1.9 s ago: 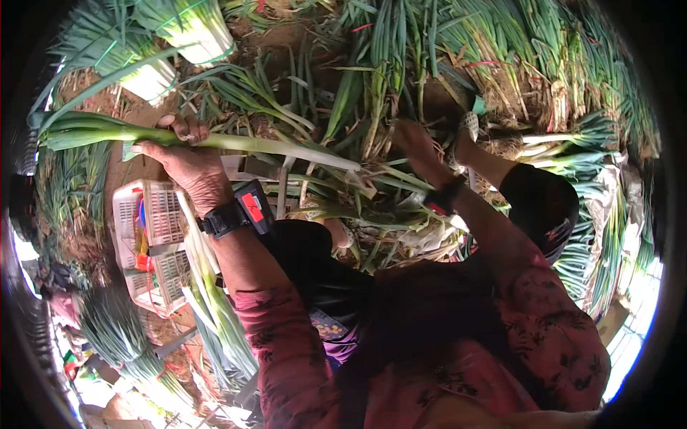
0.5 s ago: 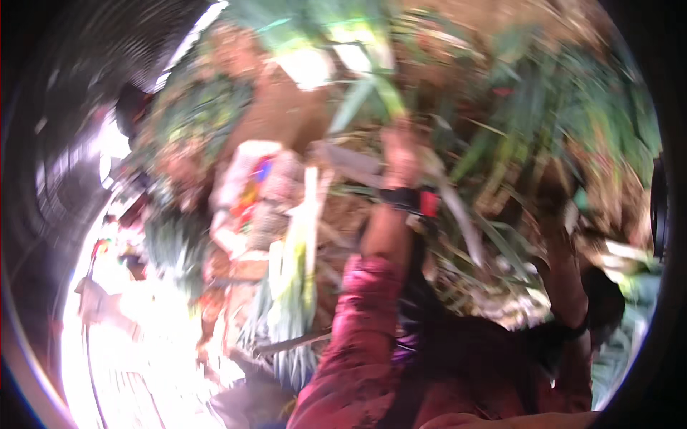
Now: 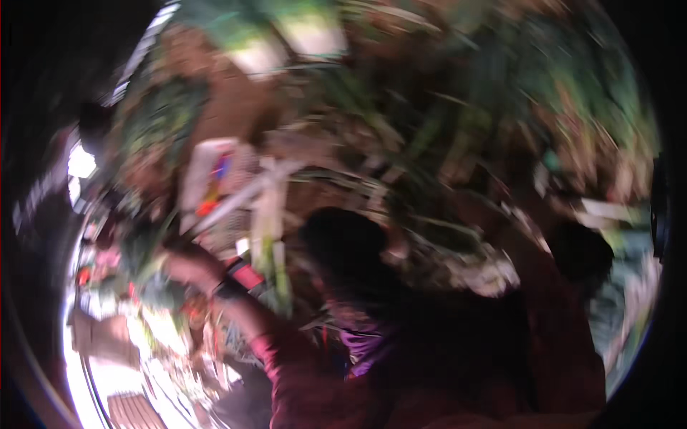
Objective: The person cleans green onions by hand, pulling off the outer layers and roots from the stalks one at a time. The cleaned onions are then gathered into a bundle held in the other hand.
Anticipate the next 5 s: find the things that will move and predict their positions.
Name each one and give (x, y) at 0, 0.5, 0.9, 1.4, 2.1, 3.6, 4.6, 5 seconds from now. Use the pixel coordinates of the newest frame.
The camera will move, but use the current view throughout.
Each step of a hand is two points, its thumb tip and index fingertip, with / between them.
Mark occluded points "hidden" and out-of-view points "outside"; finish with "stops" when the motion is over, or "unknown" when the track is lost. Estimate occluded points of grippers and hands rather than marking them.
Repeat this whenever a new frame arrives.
green onion with broad leaves: (455, 115) (455, 115) (455, 115) (474, 125) (412, 119) (362, 118) (317, 127) (297, 136)
left hand: (179, 239)/(183, 244) (266, 148)/(272, 130) (367, 111)/(379, 113) (375, 111)/(386, 114) (400, 102)/(396, 91) (302, 100)/(322, 78) (263, 114)/(278, 97) (226, 140)/(247, 112)
right hand: (449, 204)/(448, 206) (450, 209)/(452, 211) (458, 172)/(466, 177) (459, 190)/(461, 193) (435, 207)/(447, 190) (413, 180)/(414, 158) (444, 234)/(444, 230) (441, 184)/(441, 167)

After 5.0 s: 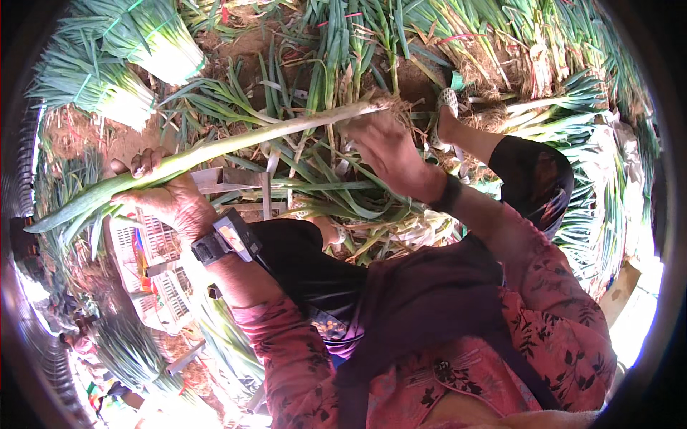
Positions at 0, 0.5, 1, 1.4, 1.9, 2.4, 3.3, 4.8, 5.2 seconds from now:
green onion with broad leaves: (172, 166) (180, 161) (173, 185) (194, 163) (204, 168) (194, 162) (206, 143) hidden hidden
left hand: (109, 205)/(118, 163) (117, 186)/(132, 140) (110, 198)/(114, 179) (116, 181)/(139, 136) (136, 169)/(157, 150) (115, 184)/(128, 143) (133, 150)/(158, 127) (155, 258)/(149, 243) (256, 99)/(275, 91)
right hand: (356, 149)/(348, 131) (293, 140)/(297, 134) (433, 179)/(431, 175) (323, 181)/(325, 165) (362, 183)/(360, 157) (373, 158)/(368, 149) (342, 103)/(332, 105) (381, 159)/(385, 162) (367, 130)/(369, 132)

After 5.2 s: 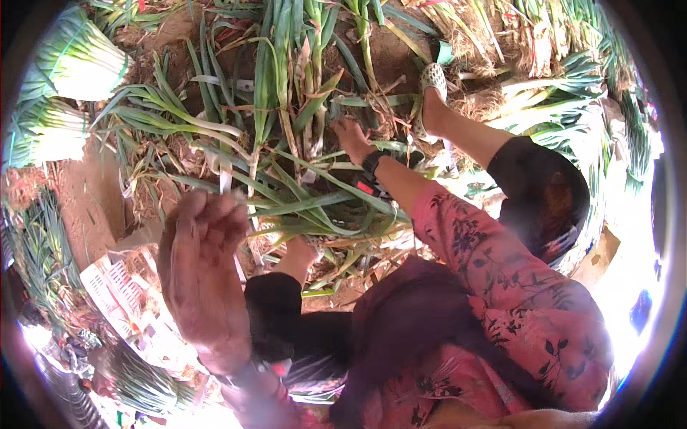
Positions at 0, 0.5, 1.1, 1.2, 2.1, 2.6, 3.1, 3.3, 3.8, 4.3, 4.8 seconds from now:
thick green onion: (312, 64) (306, 47) (347, 110) (345, 121) (195, 305) (138, 246) (163, 204) (172, 204) (128, 252) (77, 400) (146, 321)
left hand: (163, 236)/(190, 180) (190, 226)/(212, 208) (213, 206)/(235, 185) (225, 196)/(247, 175) (167, 213)/(183, 194) (103, 264)/(107, 225) (179, 247)/(158, 189) (209, 202)/(180, 159) (257, 275)/(280, 208) (115, 191)/(158, 134) (115, 266)/(113, 182)
right hand: (333, 121)/(335, 121) (312, 113)/(309, 111) (348, 184)/(341, 189) (355, 168)/(347, 176) (281, 252)/(261, 224) (295, 173)/(284, 155) (314, 188)/(298, 177) (323, 203)/(305, 193) (350, 231)/(326, 227) (282, 298)/(293, 285) (244, 258)/(217, 215)

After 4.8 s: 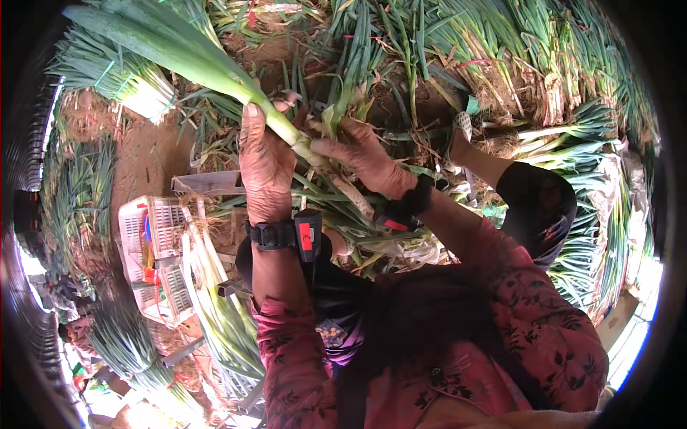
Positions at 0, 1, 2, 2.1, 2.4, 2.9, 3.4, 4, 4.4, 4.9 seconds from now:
thick green onion: (268, 116) (244, 116) (186, 163) (186, 161) (184, 159) (198, 149) (196, 155) (195, 162) (194, 167) (204, 160)
left hand: (251, 106)/(262, 84) (231, 121)/(245, 96) (150, 167)/(159, 151) (149, 168)/(158, 151) (156, 164)/(167, 150) (173, 154)/(183, 135) (171, 161)/(177, 141) (157, 172)/(162, 147) (145, 180)/(154, 159) (167, 165)/(178, 154)
right hand: (321, 136)/(311, 121) (357, 175)/(351, 153) (340, 182)/(333, 168) (358, 184)/(350, 172) (378, 158)/(372, 144) (338, 151)/(333, 133) (324, 153)/(319, 136) (353, 136)/(347, 133) (368, 148)/(363, 134) (350, 164)/(350, 157)

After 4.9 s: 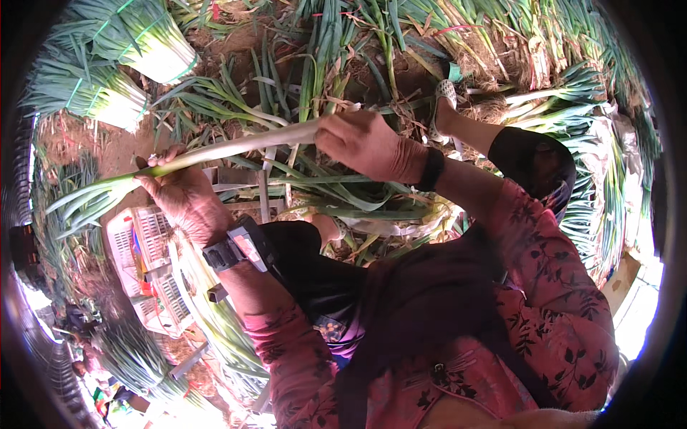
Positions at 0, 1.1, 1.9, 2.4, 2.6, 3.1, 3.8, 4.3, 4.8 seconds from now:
thick green onion: (172, 165) (162, 230) (309, 57) (264, 119) (175, 149) (238, 130) (415, 39) (625, 254) hidden
left hand: (136, 176)/(146, 163) (80, 294)/(55, 233) unknown
right hand: (330, 147)/(328, 139) (439, 123)/(439, 98) (465, 140)/(461, 135) (479, 130)/(472, 131) (513, 113)/(508, 115) (382, 140)/(382, 125) (463, 182)/(463, 163) (593, 275)/(585, 273) (580, 179)/(581, 168)

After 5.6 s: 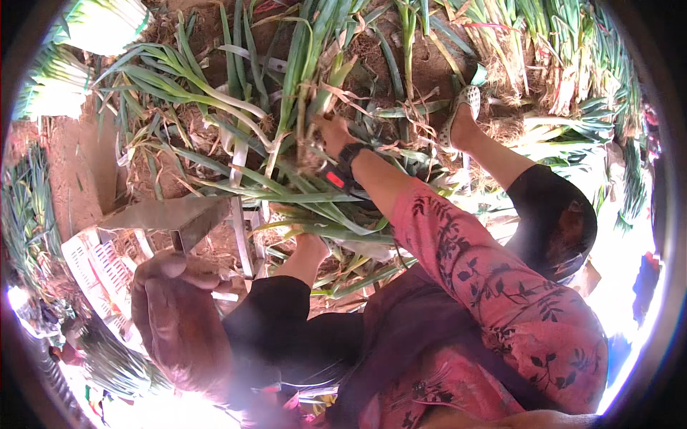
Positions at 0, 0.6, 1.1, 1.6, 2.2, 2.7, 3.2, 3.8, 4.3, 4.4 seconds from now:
slender green onion: (327, 64) (412, 78) (488, 222) (330, 193) (198, 304) (156, 263) (262, 141) (208, 199) (69, 270) (80, 304)
left hand: (150, 294)/(169, 263) (241, 242)/(263, 207) (380, 127)/(373, 111) (310, 155)/(267, 83) (87, 335)/(127, 248) (121, 283)/(137, 162) (286, 118)/(298, 105) (211, 149)/(222, 131) (50, 343)/(42, 297) (47, 349)/(22, 283)
right hand: (310, 120)/(311, 121) (407, 146)/(403, 150) (474, 336)/(460, 325) (426, 252)/(407, 184) (387, 182)/(380, 161) (392, 212)/(383, 188) (358, 204)/(370, 193) (364, 270)/(359, 274) (417, 225)/(417, 219) (425, 232)/(422, 226)

